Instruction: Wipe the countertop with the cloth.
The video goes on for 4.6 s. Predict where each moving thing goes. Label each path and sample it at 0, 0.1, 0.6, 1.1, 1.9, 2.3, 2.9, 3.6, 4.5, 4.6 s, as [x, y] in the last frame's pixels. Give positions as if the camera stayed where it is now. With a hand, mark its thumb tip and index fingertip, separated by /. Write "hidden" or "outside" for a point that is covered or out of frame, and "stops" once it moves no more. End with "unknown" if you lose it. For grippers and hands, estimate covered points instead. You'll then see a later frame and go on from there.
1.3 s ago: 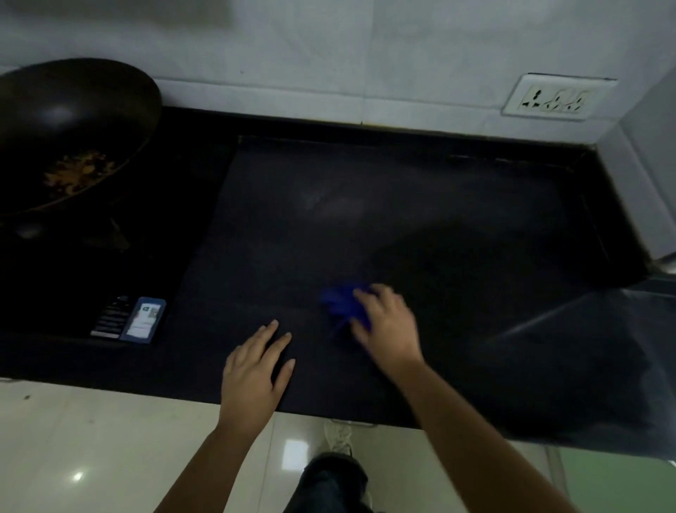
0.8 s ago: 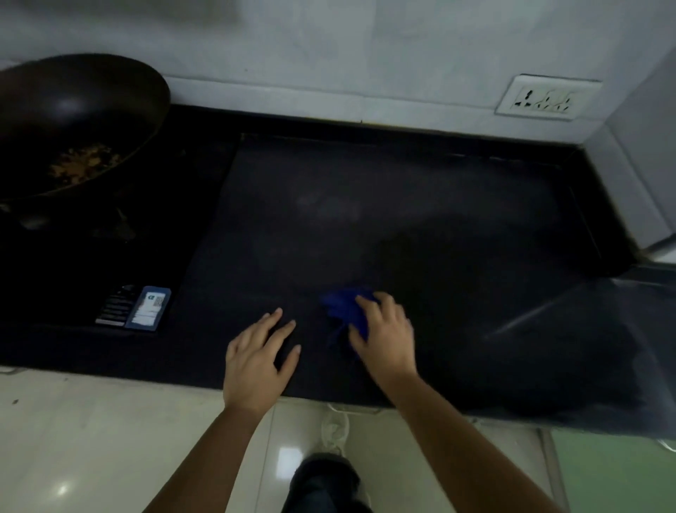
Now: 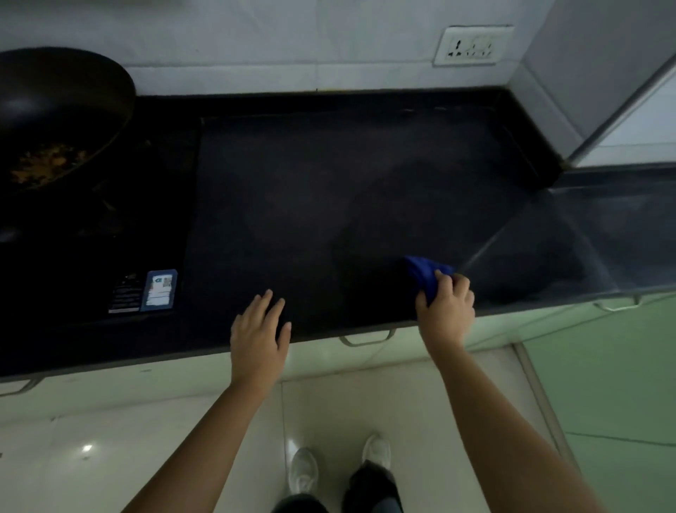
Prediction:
blue cloth: [430, 276] [404, 282] [412, 297] [373, 239] [344, 187] [354, 197] [389, 280] outside outside outside
left hand: [289, 320]/[280, 306] [289, 323]/[280, 306] [287, 326]/[281, 309] [266, 288]/[257, 274] [297, 212]/[289, 207] [298, 212]/[290, 210] [304, 265]/[304, 250] [404, 342]/[413, 336] outside outside
right hand: [426, 292]/[446, 271] [397, 299]/[416, 277] [410, 312]/[429, 290] [368, 252]/[384, 231] [352, 191]/[350, 176] [358, 219]/[364, 195] [384, 294]/[398, 274] outside outside outside

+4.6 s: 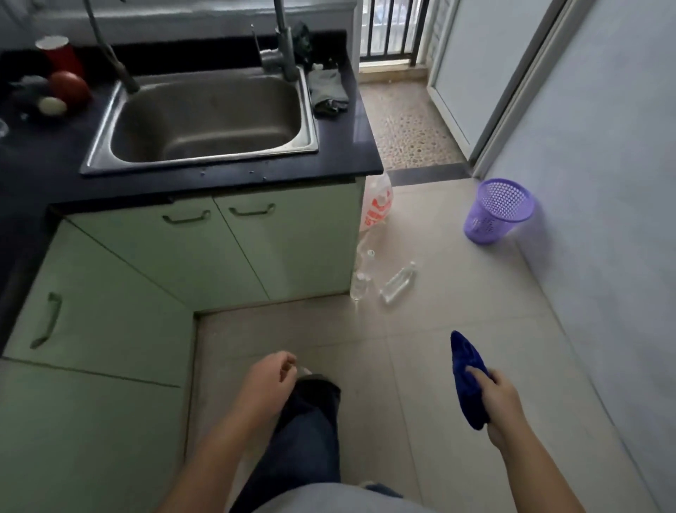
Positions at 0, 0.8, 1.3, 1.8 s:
blue cloth: [469, 380] [365, 115] [329, 70] [330, 73]
left hand: [292, 363]/[295, 358] [273, 132]/[274, 129] [273, 97]/[271, 107] [280, 99]/[277, 100]
right hand: [466, 368]/[468, 369] [364, 109]/[370, 105] [330, 63]/[335, 60] [337, 74]/[346, 68]

